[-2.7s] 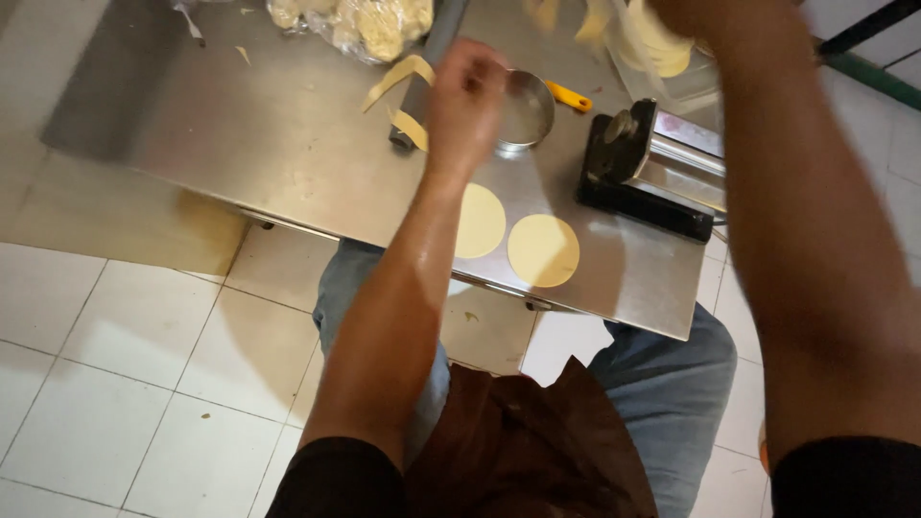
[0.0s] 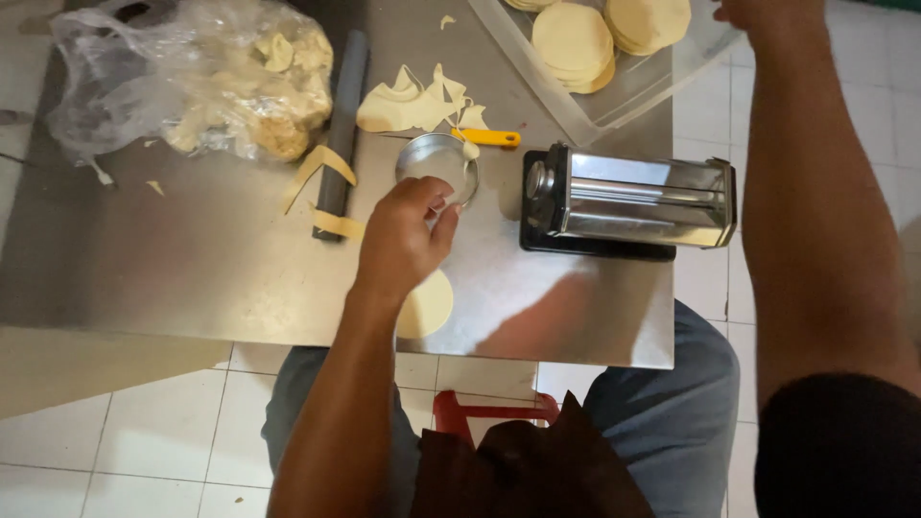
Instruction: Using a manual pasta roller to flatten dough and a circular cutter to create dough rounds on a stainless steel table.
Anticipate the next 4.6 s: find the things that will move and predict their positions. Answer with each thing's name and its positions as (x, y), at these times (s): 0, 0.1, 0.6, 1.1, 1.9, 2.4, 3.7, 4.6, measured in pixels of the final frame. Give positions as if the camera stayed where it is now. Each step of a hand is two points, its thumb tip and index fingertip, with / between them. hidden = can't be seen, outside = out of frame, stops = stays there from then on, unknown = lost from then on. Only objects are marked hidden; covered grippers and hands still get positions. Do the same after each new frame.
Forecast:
flat dough round: (423, 304) (423, 304) (422, 308) (418, 307) (421, 291) (665, 35) (644, 19) (644, 19)
short dough strip: (337, 224) (337, 224) (337, 224) (337, 224) (337, 224) (337, 224) (337, 224) (318, 204)
left hand: (453, 209)/(449, 199) (423, 209)/(428, 204) (408, 259)/(407, 252) (403, 266)/(409, 257) (383, 259)/(383, 237) (452, 192)/(457, 180) (224, 180)/(200, 166) (120, 222)/(95, 225)

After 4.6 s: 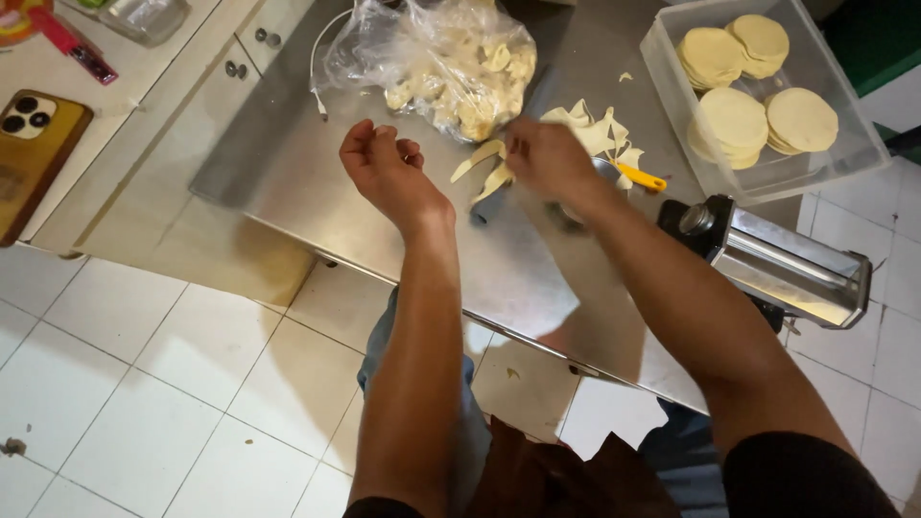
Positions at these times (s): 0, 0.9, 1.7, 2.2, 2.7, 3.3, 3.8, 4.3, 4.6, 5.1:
clear plastic bag of dough: (435, 65) (435, 65) (450, 69) (464, 77) (457, 78) (457, 76) (466, 48) (489, 90) stops
large lump of dough: hidden hidden hidden (471, 55) (451, 70) (459, 70) outside (618, 280) (604, 279) (591, 264)
left hand: (384, 135)/(367, 131) (433, 135)/(428, 131) (407, 139)/(404, 137) (448, 154)/(450, 137) (421, 139)/(420, 125) (429, 134)/(424, 119) (446, 129)/(416, 108) (451, 136)/(413, 118) (505, 159)/(477, 133) (571, 168)/(553, 138)
right hand: (508, 163)/(504, 152) (655, 104)/(624, 93) (439, 141)/(447, 149) (497, 219)/(497, 212) (454, 93)/(449, 67) (452, 84)/(448, 71) outside (619, 232)/(600, 224) (557, 305)/(591, 254) (563, 251)/(578, 231)

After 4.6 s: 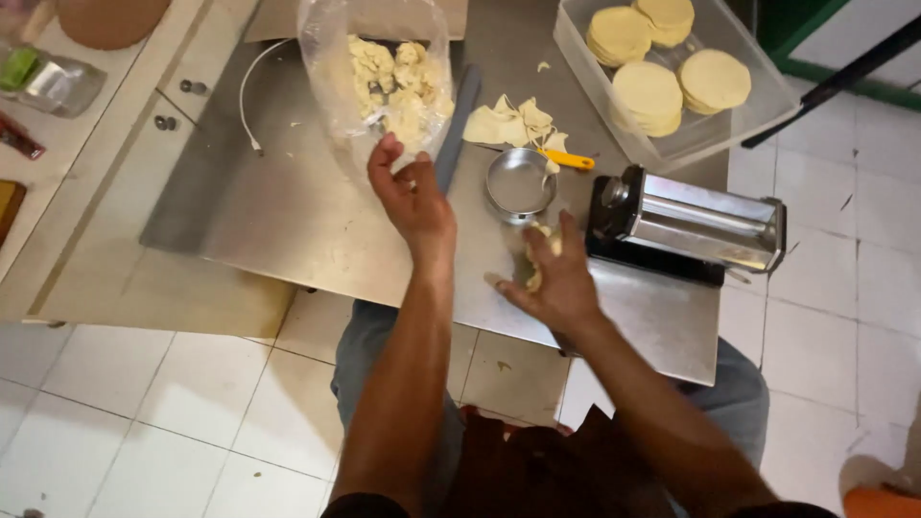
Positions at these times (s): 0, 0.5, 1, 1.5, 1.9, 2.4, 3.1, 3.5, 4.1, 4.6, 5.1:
large lump of dough: (540, 255) (534, 243) (554, 293) (508, 281) (535, 261) (525, 288) (527, 271) (522, 248) (517, 323) (511, 256) (533, 316)
left hand: (418, 158)/(385, 138) (483, 156)/(458, 131) (461, 147)/(433, 128) (467, 149)/(449, 129) (436, 152)/(417, 135) (437, 149)/(418, 131) (458, 155)/(441, 134) (436, 152)/(418, 134) (427, 162)/(410, 146) (417, 147)/(400, 131) (417, 149)/(389, 134)
right hand: (500, 286)/(523, 233) (503, 235)/(517, 214) (575, 332)/(576, 306) (492, 287)/(497, 263) (504, 310)/(521, 250) (492, 282)/(521, 233) (483, 259)/(514, 196) (475, 203)/(501, 151) (512, 348)/(504, 289) (493, 195)/(509, 160) (457, 331)/(481, 273)

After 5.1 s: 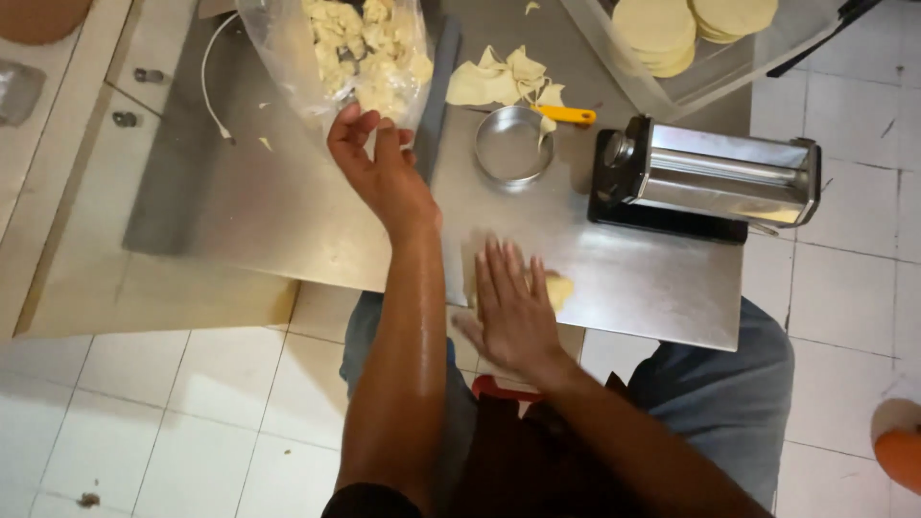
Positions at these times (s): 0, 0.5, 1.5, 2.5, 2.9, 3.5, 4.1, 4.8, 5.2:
large lump of dough: (535, 291) (529, 260) (501, 212) (497, 205) (518, 270) (514, 268) (520, 223) (527, 272) (523, 280)
left hand: (386, 122)/(351, 108) (373, 138)/(336, 119) (432, 165)/(405, 131) (405, 168)/(375, 142) (387, 159)/(353, 133) (449, 223)/(444, 172) (485, 237)/(506, 205) (516, 287)/(491, 226) (489, 294)/(495, 258)
right hand: (456, 313)/(476, 250) (434, 264)/(461, 187) (510, 161)/(546, 99) (432, 157)/(455, 101) (434, 312)/(454, 242) (452, 317)/(459, 256) (558, 236)/(550, 213) (543, 291)/(545, 235) (561, 295)/(549, 259)

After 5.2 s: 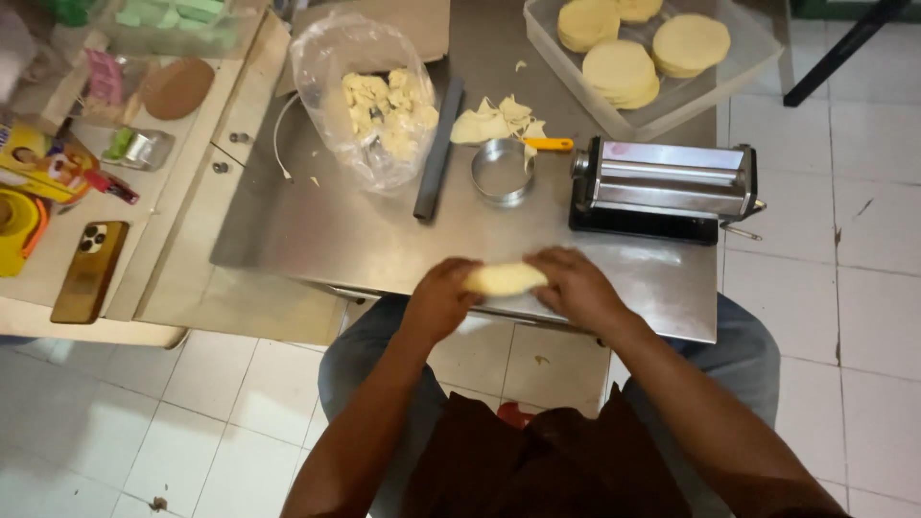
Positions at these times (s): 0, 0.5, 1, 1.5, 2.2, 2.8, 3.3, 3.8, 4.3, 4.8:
large lump of dough: (505, 279) (496, 232) (510, 292) (498, 250) (500, 265) (504, 269) (459, 218) (469, 225) (483, 248) (485, 247)
yellow-handled knife: (535, 144) (535, 144) (535, 144) (535, 144) (535, 144) (535, 144) (532, 140) (522, 112) (593, 210) (507, 253)
left hand: (478, 293)/(482, 262) (477, 165)/(444, 137) (509, 340)/(498, 279) (471, 280)/(484, 236) (503, 263)/(476, 224) (494, 296)/(500, 253) (470, 243)/(461, 193) (469, 251)/(466, 205) (478, 267)/(475, 230) (488, 266)/(475, 240)
right hand: (536, 290)/(525, 259) (497, 168)/(510, 128) (523, 328)/(506, 283) (527, 268)/(520, 240) (503, 259)/(499, 220) (519, 293)/(513, 256) (552, 152)/(549, 126) (539, 114)/(567, 107) (598, 244)/(603, 214) (524, 298)/(514, 256)

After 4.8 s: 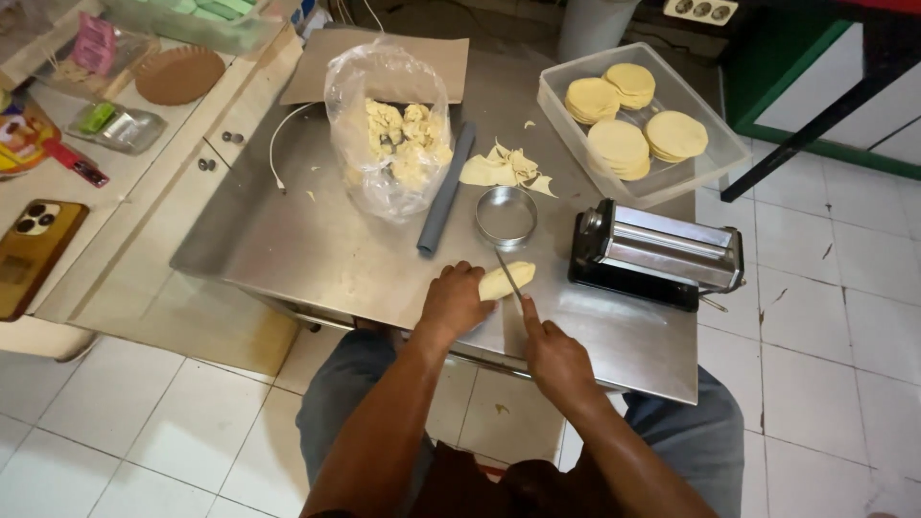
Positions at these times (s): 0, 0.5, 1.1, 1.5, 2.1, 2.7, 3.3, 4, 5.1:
large lump of dough: (494, 285) (492, 284) (482, 288) (478, 286) (489, 292) (490, 284) (483, 284) (442, 264) (291, 250)
small cut dough piece: hidden hidden (517, 272) (517, 272) (517, 272) (558, 293) (548, 292) stops
yellow-handled knife: (518, 294) (531, 324) (491, 314) (476, 304) (542, 450) (551, 438) (548, 440) (537, 425) (545, 430)
left hand: (495, 304)/(483, 277) (485, 312)/(475, 267) (454, 324)/(445, 277) (442, 323)/(426, 262) (516, 311)/(520, 257) (560, 312)/(576, 280) (492, 300)/(505, 272) (444, 279)/(460, 255) (571, 283)/(565, 250)
right hand: (534, 340)/(527, 298) (553, 383)/(540, 332) (506, 368)/(500, 320) (487, 352)/(483, 308) (558, 473)/(544, 442) (565, 464)/(551, 435) (560, 467)/(546, 438) (546, 452)/(540, 426) (564, 446)/(547, 433)

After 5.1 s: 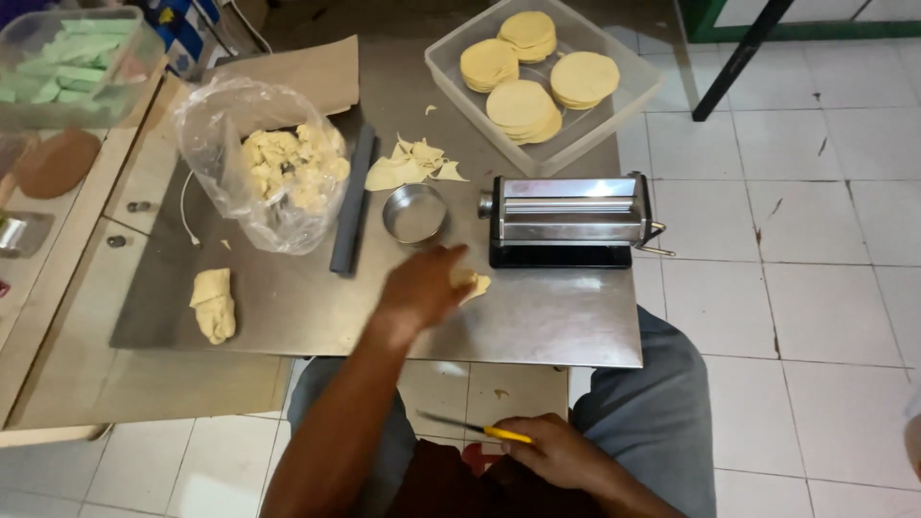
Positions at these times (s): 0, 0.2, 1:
yellow-handled knife: (486, 430) (516, 402) (345, 308)
left hand: (470, 278)/(465, 242) (386, 211)/(385, 197) (453, 245)/(455, 236)
right hand: (509, 442)/(493, 431) (537, 403)/(522, 399) (437, 374)/(434, 351)

